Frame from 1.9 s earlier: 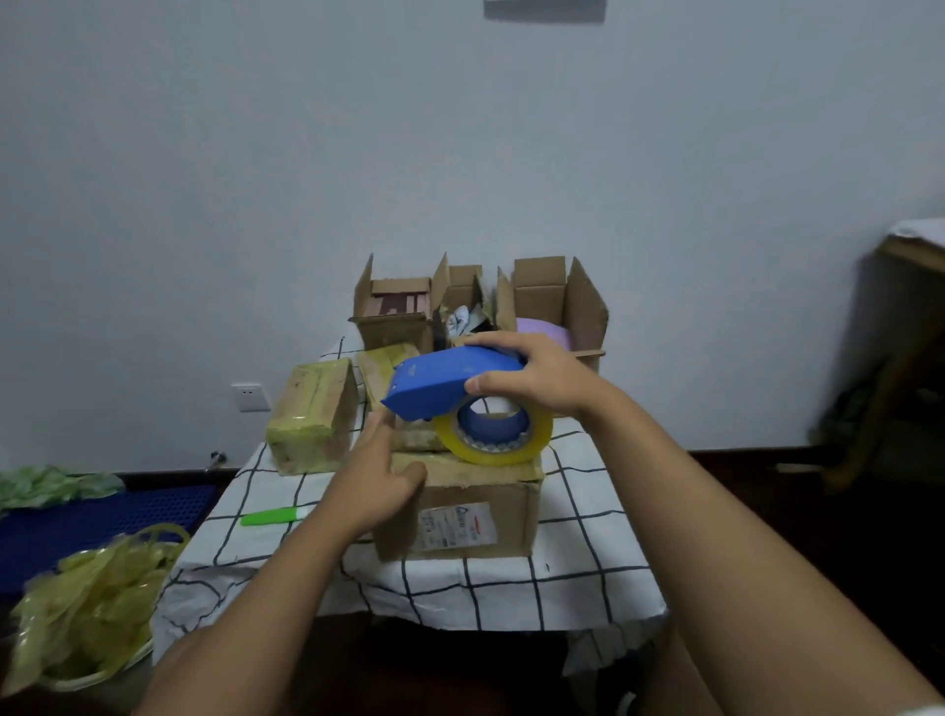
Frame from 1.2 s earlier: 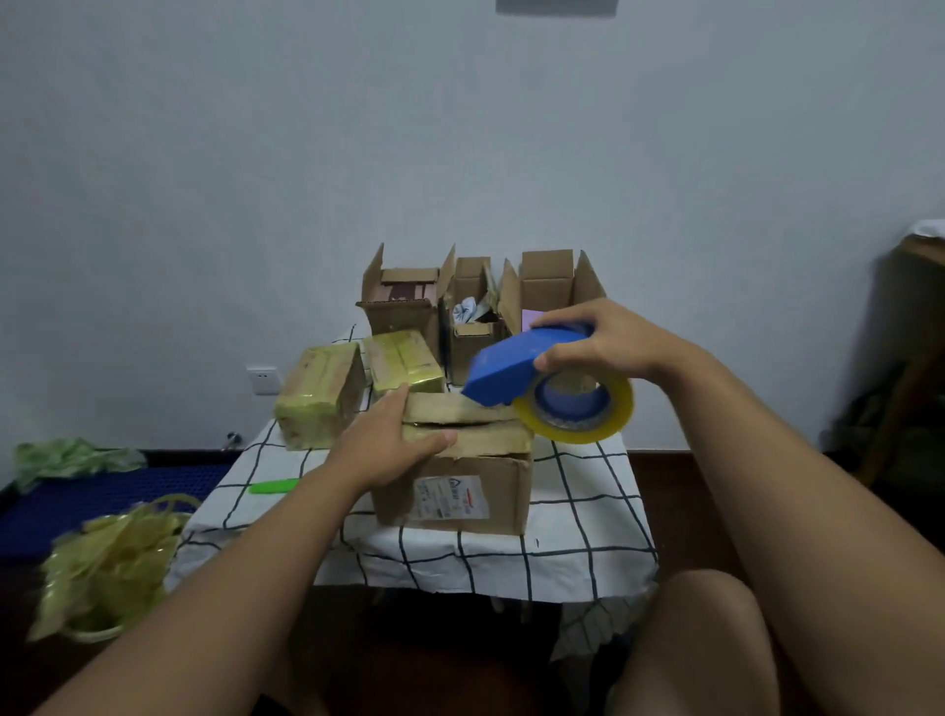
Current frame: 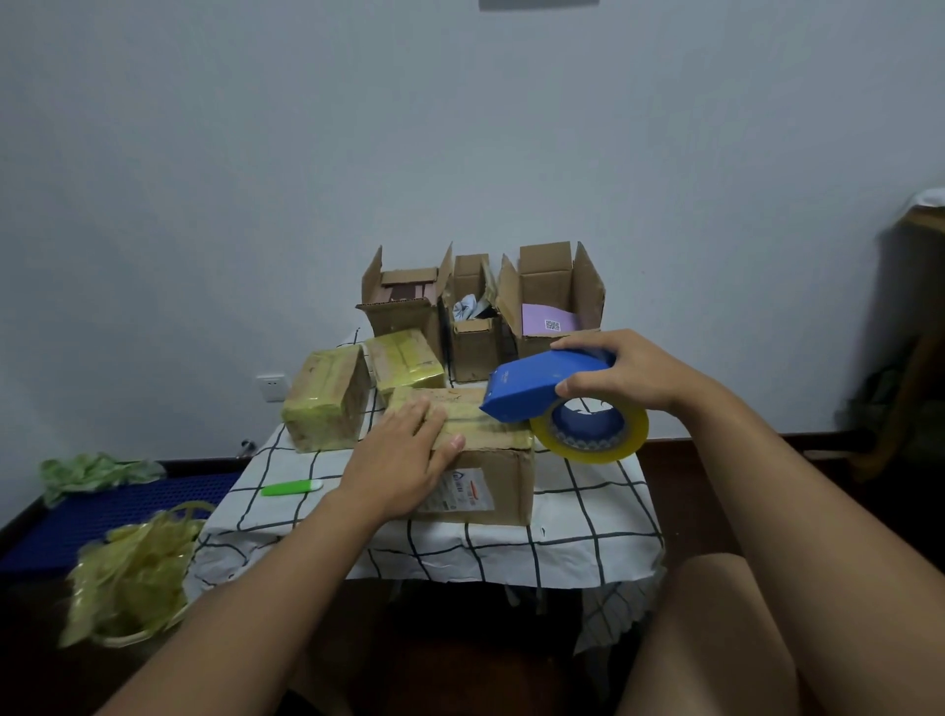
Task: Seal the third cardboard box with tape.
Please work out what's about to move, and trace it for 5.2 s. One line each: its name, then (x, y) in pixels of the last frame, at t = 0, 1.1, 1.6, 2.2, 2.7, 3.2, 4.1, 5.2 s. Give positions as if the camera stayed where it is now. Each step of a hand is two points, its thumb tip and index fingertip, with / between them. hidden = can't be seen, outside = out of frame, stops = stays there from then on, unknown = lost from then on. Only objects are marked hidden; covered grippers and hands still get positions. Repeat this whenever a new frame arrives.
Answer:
blue tape dispenser with yellow tape roll: (567, 399) (556, 406) (552, 405) (601, 416) (596, 444) (618, 456) (607, 447) (584, 409)
taped cardboard box with white label: (458, 458) (441, 460) (440, 463) (444, 463) (443, 461) (446, 461) (447, 458) (484, 444)
left hand: (459, 436)/(443, 401) (502, 464)/(487, 404) (533, 476)/(495, 426) (530, 461)/(510, 402) (532, 463)/(519, 401) (533, 460)/(531, 403) (526, 511)/(540, 438) (492, 475)/(498, 425)
right hand: (556, 386)/(547, 347) (555, 389)/(544, 355) (547, 389)/(536, 356) (601, 400)/(585, 366) (607, 441)/(596, 399) (630, 463)/(623, 415) (573, 441)/(567, 417) (573, 398)/(610, 375)

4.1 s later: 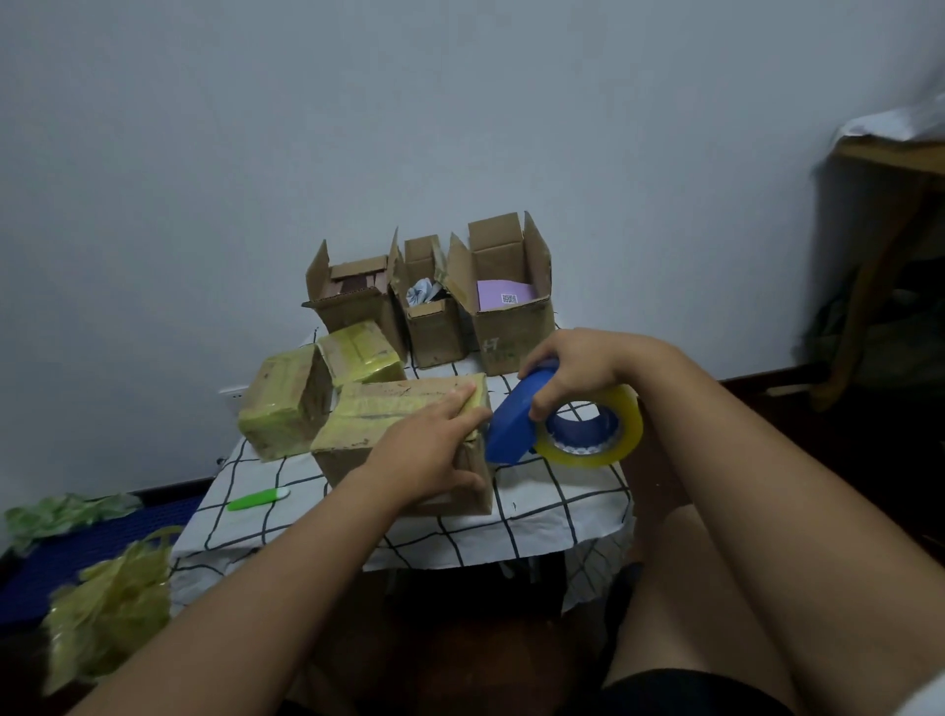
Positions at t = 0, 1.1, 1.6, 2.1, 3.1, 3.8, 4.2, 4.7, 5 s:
blue tape dispenser with yellow tape roll: (561, 410) (536, 377) (518, 388) (517, 389) (518, 387) (517, 386) (518, 388) (542, 375) (542, 348)
taped cardboard box with white label: (405, 444) (441, 425) (442, 417) (443, 421) (446, 421) (443, 426) (441, 427) (438, 425) (429, 428)
left hand: (490, 485)/(496, 411) (452, 455)/(453, 405) (468, 451)/(458, 386) (479, 427)/(455, 419) (476, 418)/(447, 393) (456, 457)/(454, 396) (442, 450)/(442, 415) (445, 440)/(436, 425) (442, 398)/(432, 382)
right hand: (526, 409)/(520, 387) (523, 367)/(558, 340) (509, 399)/(548, 367) (508, 401)/(548, 370) (506, 398)/(547, 371) (506, 398)/(546, 373) (509, 402)/(548, 373) (538, 369)/(573, 353) (571, 323)/(566, 304)

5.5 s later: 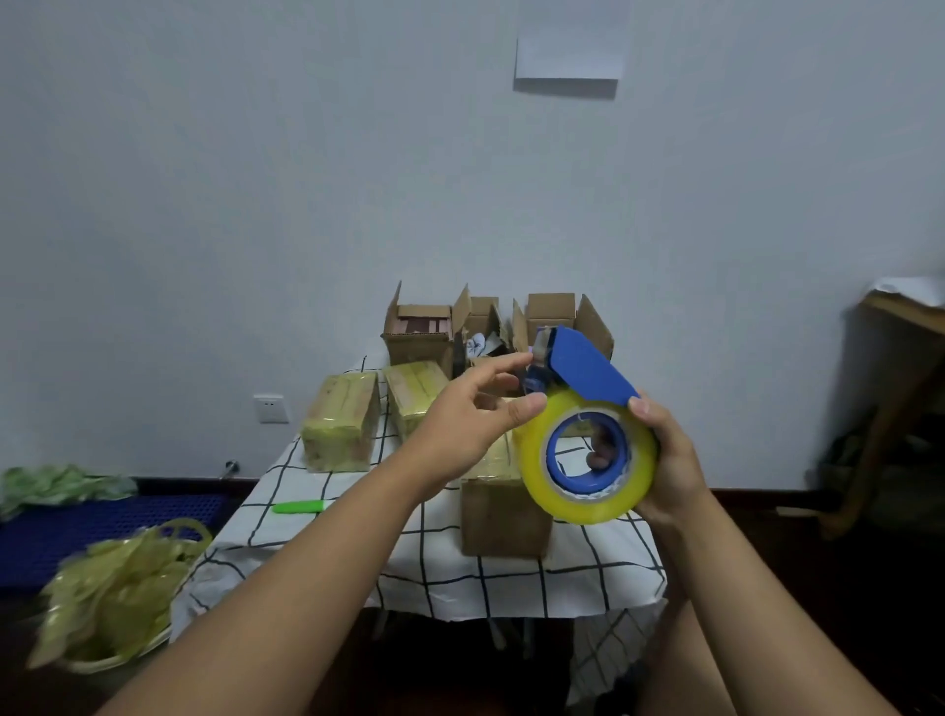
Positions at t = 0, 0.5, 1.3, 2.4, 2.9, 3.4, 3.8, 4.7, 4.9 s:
blue tape dispenser with yellow tape roll: (585, 422) (565, 428) (558, 432) (540, 455) (532, 465) (561, 463) (614, 461) (654, 459) (652, 459)
left hand: (541, 393)/(535, 352) (511, 378)/(525, 326) (489, 360)/(493, 387) (465, 449)/(480, 437) (449, 469)/(466, 455) (437, 436)/(437, 439) (432, 425)/(432, 429) (481, 452)/(468, 445) (479, 457)/(464, 452)
right hand: (617, 405)/(589, 393) (605, 409)/(568, 410) (594, 413)/(560, 401) (562, 453)/(547, 401) (547, 464)/(534, 407) (579, 471)/(561, 414) (626, 464)/(607, 412) (664, 452)/(631, 414) (657, 449)/(630, 410)

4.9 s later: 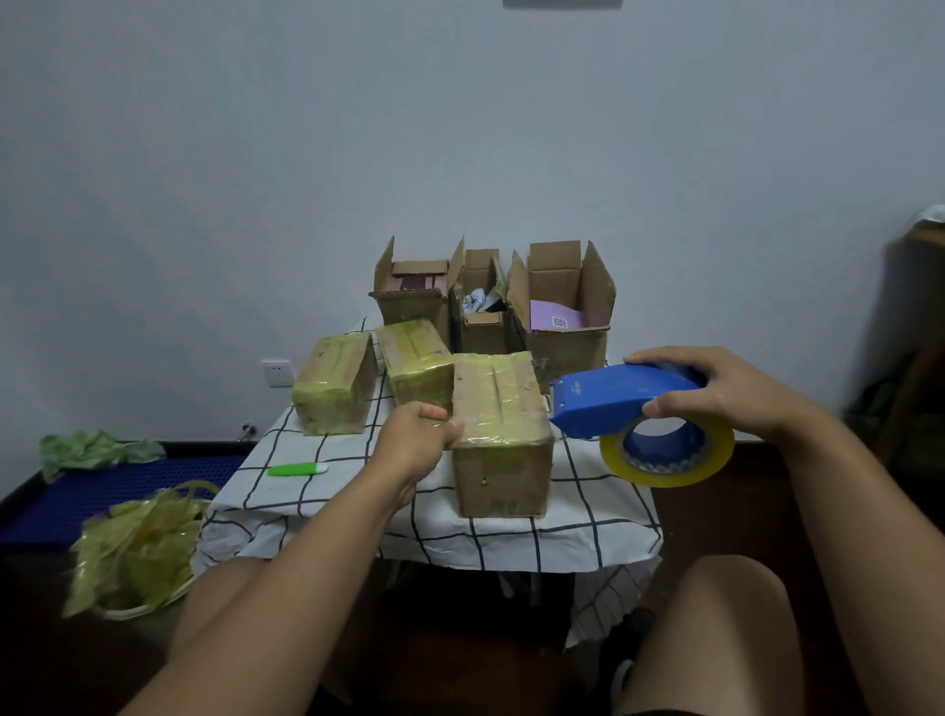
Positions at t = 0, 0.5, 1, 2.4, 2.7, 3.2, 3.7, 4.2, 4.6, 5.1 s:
blue tape dispenser with yellow tape roll: (642, 416) (643, 424) (640, 435) (634, 465) (657, 471) (619, 458) (635, 450) (574, 413) (573, 421) (575, 422)
taped cardboard box with white label: (502, 434) (502, 434) (503, 432) (487, 429) stops
left hand: (462, 417)/(447, 413) (462, 431)/(453, 428) (500, 438)/(494, 396) (500, 468)/(510, 434) (502, 474)/(519, 430) (504, 474)/(521, 429) (523, 469)/(525, 413) (538, 440)/(510, 428) (533, 457)/(511, 429) (521, 451)/(510, 429)
right hand: (647, 406)/(621, 364) (645, 413)/(621, 372) (643, 428)/(618, 383) (651, 476)/(640, 423) (656, 473)/(636, 419) (586, 443)/(576, 412) (604, 452)/(605, 410) (566, 417)/(608, 394) (562, 427)/(604, 402) (564, 431)/(606, 408)

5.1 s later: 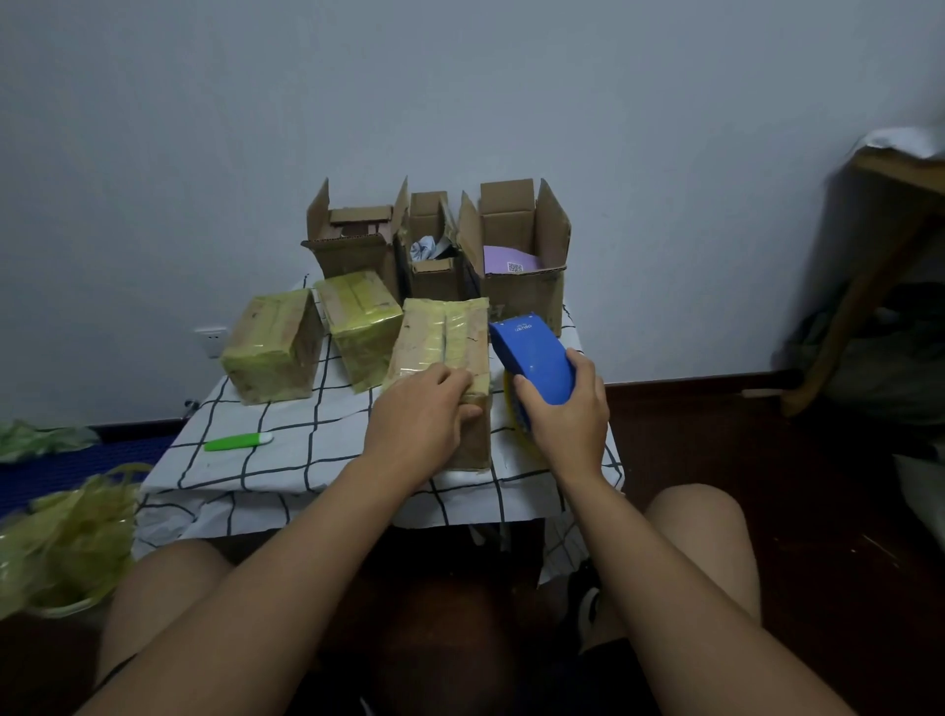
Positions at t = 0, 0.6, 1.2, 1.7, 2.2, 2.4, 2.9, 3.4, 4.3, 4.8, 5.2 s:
left hand: (478, 399)/(465, 377) (466, 380)/(468, 375) (485, 394)/(464, 378) (470, 430)/(466, 379) (473, 423)/(467, 372) (450, 367)/(454, 369) (450, 385)/(454, 365) (439, 382)/(435, 364) (389, 389)/(399, 366) (394, 390)/(403, 366) (397, 411)/(389, 383)

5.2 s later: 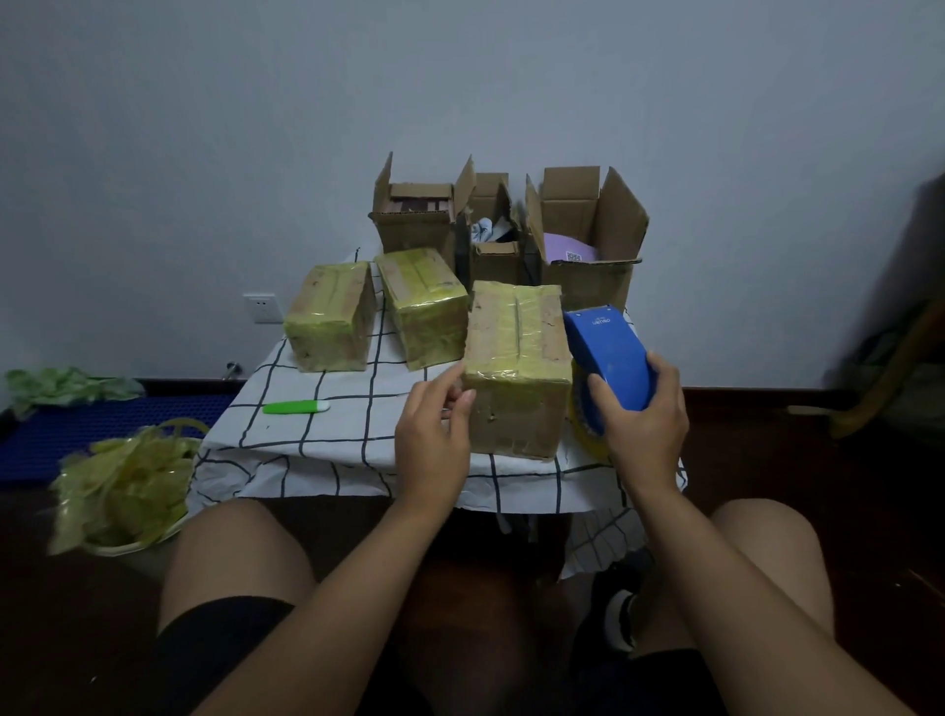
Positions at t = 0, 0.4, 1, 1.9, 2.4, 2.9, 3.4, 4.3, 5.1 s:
blue tape dispenser with yellow tape roll: (607, 365) (607, 366) (608, 366) (609, 365) (610, 366) (613, 364) (612, 365) (755, 291) (683, 319)
taped cardboard box with white label: (517, 369) (517, 369) (521, 367) (523, 363) (526, 361) (525, 359) (523, 361) (541, 398) (551, 374)
left hand: (466, 393)/(460, 363) (463, 384)/(467, 376) (476, 379)/(478, 372) (524, 377)/(517, 376) (559, 375)/(553, 375) (552, 392)/(568, 384) (560, 387)/(573, 366) (495, 380)/(524, 345) (514, 390)/(533, 369)
right hand: (595, 379)/(643, 354) (594, 379)/(643, 352) (595, 381)/(642, 355) (597, 385)/(647, 357) (599, 386)/(649, 359) (600, 384)/(650, 358) (599, 383)/(649, 358) (754, 279)/(814, 275) (676, 318)/(734, 288)

